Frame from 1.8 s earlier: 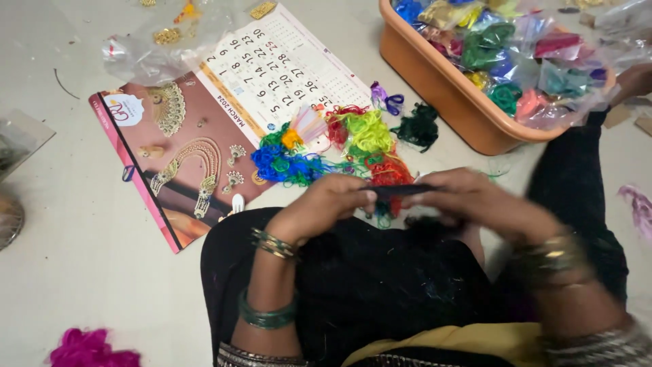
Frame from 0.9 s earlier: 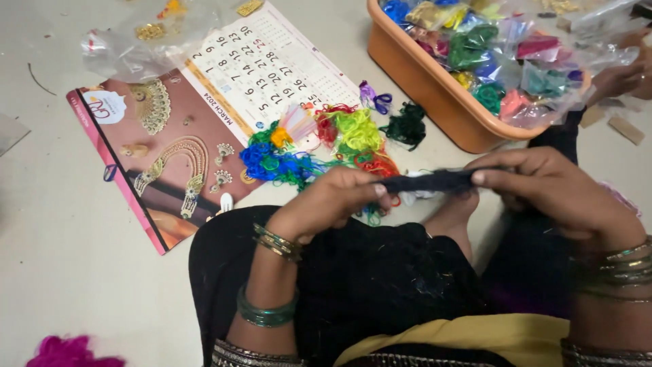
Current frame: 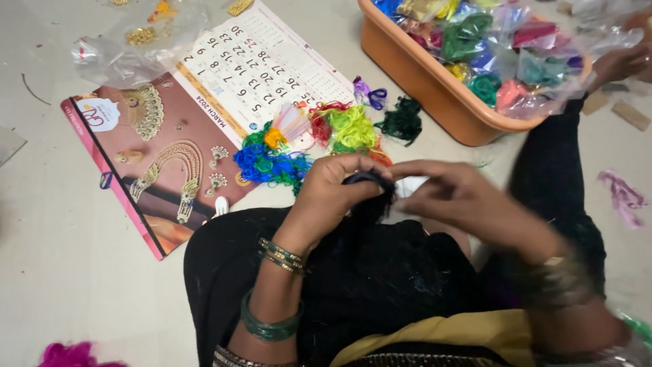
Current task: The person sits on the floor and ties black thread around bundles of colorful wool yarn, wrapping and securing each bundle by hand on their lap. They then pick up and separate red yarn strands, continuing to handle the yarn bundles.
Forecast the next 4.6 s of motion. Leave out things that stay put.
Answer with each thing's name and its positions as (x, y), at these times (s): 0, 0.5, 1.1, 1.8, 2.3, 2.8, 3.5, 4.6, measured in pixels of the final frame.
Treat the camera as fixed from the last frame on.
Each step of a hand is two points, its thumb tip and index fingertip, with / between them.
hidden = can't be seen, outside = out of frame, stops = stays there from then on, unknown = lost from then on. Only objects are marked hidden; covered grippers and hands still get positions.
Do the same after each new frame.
black thread bundle: (373, 192) (398, 189) (415, 196) (393, 210) (399, 201) (361, 207) (358, 214) (418, 186)
left hand: (381, 190)/(390, 181) (374, 199)/(374, 184) (388, 207)/(397, 206) (388, 205)/(372, 208) (369, 173)/(373, 192) (371, 171)/(376, 199) (365, 172)/(364, 192) (362, 210)/(356, 143)
right hand: (409, 208)/(391, 182) (417, 174)/(401, 169) (421, 171)/(406, 167) (451, 179)/(441, 159) (419, 190)/(403, 190) (398, 183)/(387, 133) (442, 190)/(434, 150) (415, 164)/(415, 168)

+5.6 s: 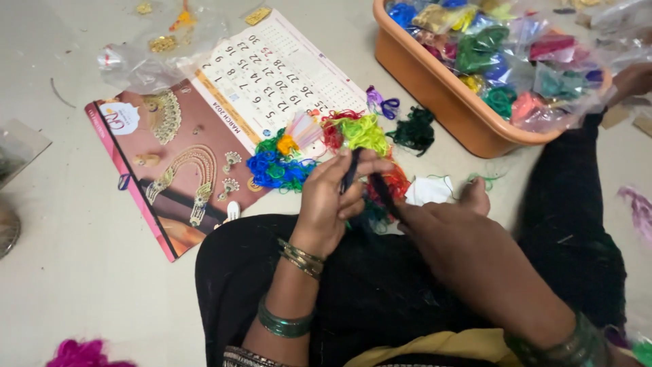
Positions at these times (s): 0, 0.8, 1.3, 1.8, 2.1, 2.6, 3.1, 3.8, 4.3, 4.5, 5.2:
black thread bundle: (373, 183) (398, 195) (400, 189) (405, 188) (404, 191) (419, 199) (436, 195) (438, 192) (425, 188) (424, 195) (395, 184)
left hand: (344, 151)/(371, 159) (386, 179)/(400, 214) (379, 171)/(390, 205) (382, 171)/(401, 197) (395, 203)/(398, 215) (402, 217)/(409, 213) (417, 209)/(421, 203) (415, 187)/(425, 170) (412, 184)/(421, 186) (415, 191)/(423, 189) (393, 175)/(400, 180)
right hand: (419, 233)/(406, 209) (422, 204)/(407, 178) (412, 202)/(401, 196) (413, 203)/(400, 193) (410, 211)/(402, 208) (417, 219)/(421, 219) (431, 226)/(437, 221) (452, 188)/(453, 199) (431, 184)/(425, 178) (427, 189)/(416, 178) (405, 198)/(409, 163)

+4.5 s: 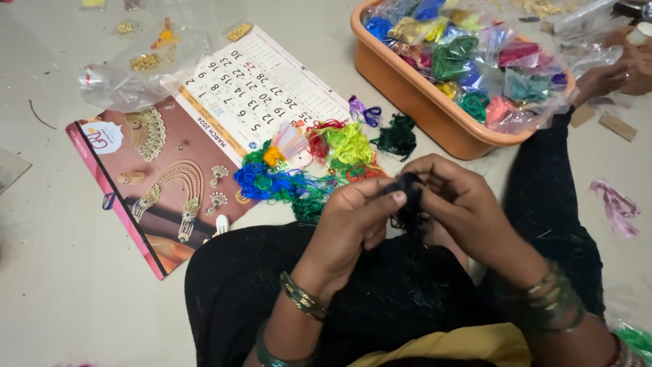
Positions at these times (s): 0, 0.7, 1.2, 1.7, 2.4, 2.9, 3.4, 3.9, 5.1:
black thread bundle: (410, 200) (381, 190) (386, 185) (414, 198) (406, 187) (401, 195) (406, 183) (449, 169) (448, 178)
left hand: (400, 197)/(408, 194) (379, 182)/(386, 186) (387, 193)/(392, 179) (381, 200)/(388, 199) (362, 192)/(362, 190) (386, 207)/(385, 207) (370, 204)/(376, 211) (421, 210)/(424, 228) (394, 202)/(401, 205)
right hand: (412, 194)/(401, 184) (391, 203)/(394, 170) (400, 195)/(402, 184) (442, 174)/(417, 166) (475, 193)/(469, 170) (407, 206)/(392, 190) (434, 185)/(426, 169) (458, 133)/(443, 135) (451, 190)/(440, 169)

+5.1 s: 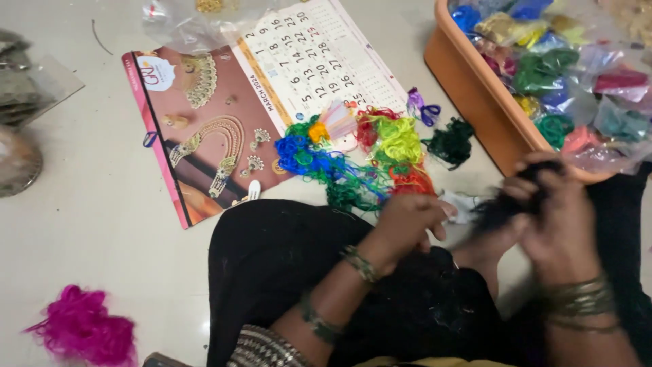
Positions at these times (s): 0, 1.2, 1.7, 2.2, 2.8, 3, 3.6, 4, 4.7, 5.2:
black thread bundle: (514, 196) (363, 163) (369, 170) (448, 159) (468, 200) (453, 206) (432, 183) (452, 196) (476, 185) (439, 192)
small clear plastic pouch: (337, 119) hidden hidden (419, 142) (428, 188) (371, 151) (389, 169) (403, 183) (428, 191) (423, 156)
small clear plastic pouch: hidden hidden hidden hidden (455, 213) (435, 216) (442, 235) stops
left hand: (445, 208)/(452, 212) (328, 158)/(327, 160) (360, 172)/(360, 152) (352, 173)/(357, 156) (410, 170)/(411, 170) (373, 163)/(369, 163) (393, 173)/(393, 158) (402, 169)/(402, 169) (404, 187)/(413, 174) (415, 168)/(425, 169)
right hand: (514, 209)/(508, 184) (360, 166)/(358, 157) (365, 170)/(362, 158) (428, 144)/(433, 145) (440, 181)/(446, 185) (431, 198)/(435, 196) (411, 180)/(405, 176) (424, 184)/(417, 165) (448, 173)/(444, 166) (433, 186)/(429, 160)

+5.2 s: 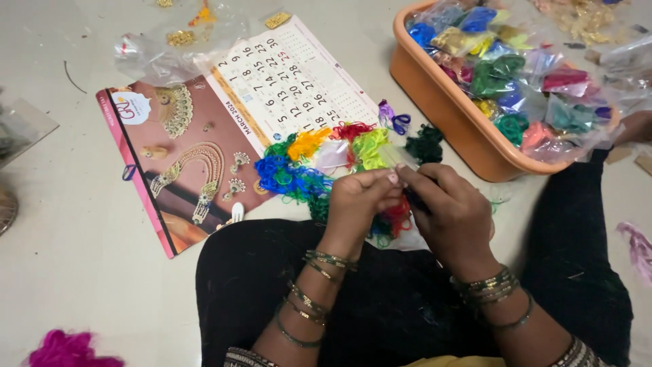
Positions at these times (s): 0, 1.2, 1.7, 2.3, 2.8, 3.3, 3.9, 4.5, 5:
black thread bundle: (416, 198) (438, 202) (441, 205) (437, 194) (436, 204) hidden hidden (454, 223) (438, 229)
small clear plastic pouch: (397, 165) (402, 184) (404, 192) (406, 186) (407, 179) (412, 178) (415, 172) (410, 193) (401, 206)
left hand: (392, 177)/(402, 177) (402, 182)/(402, 194) (399, 177)/(401, 193) (406, 180)/(406, 196) (403, 175)/(412, 190) (405, 183)/(399, 198) (428, 201)/(415, 208) (384, 175)/(388, 176) (409, 228)/(418, 200)
right hand: (410, 192)/(403, 168) (415, 183)/(407, 186) (417, 187)/(410, 188) (413, 187)/(411, 191) (421, 176)/(416, 180) (429, 197)/(411, 182) (423, 196)/(410, 175) (430, 211)/(414, 199) (420, 229)/(404, 219)

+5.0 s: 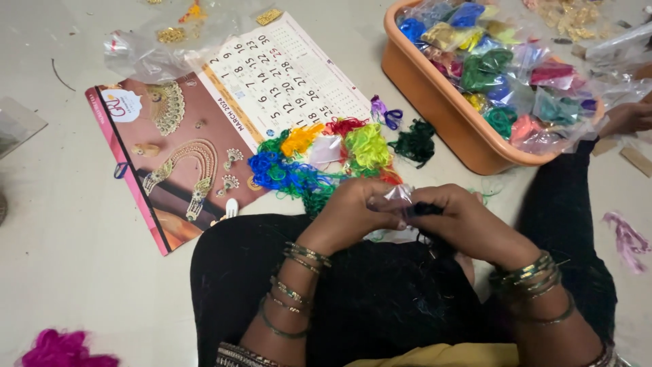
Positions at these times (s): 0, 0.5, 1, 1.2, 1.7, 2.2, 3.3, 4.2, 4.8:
black thread bundle: (430, 222) (460, 215) (462, 196) (471, 188) (452, 192) (421, 189) (394, 205) (391, 195) (392, 195)
small clear plastic pouch: (393, 201) (398, 195) (394, 190) (402, 189) (393, 193) (390, 193) (387, 203) (392, 197) (391, 195)
left hand: (401, 222)/(410, 194) (402, 202)/(405, 196) (395, 190)/(396, 182) (396, 189)/(398, 185) (394, 191)/(403, 187) (404, 201)/(405, 191) (405, 220)/(411, 194) (400, 207)/(404, 205) (399, 196)/(406, 172)
right hand: (412, 223)/(396, 214) (428, 208)/(413, 194) (459, 200)/(456, 165) (477, 173)/(462, 159) (462, 173)/(437, 159) (425, 203)/(413, 186) (394, 240)/(384, 206) (413, 209)/(401, 187) (439, 210)/(453, 159)

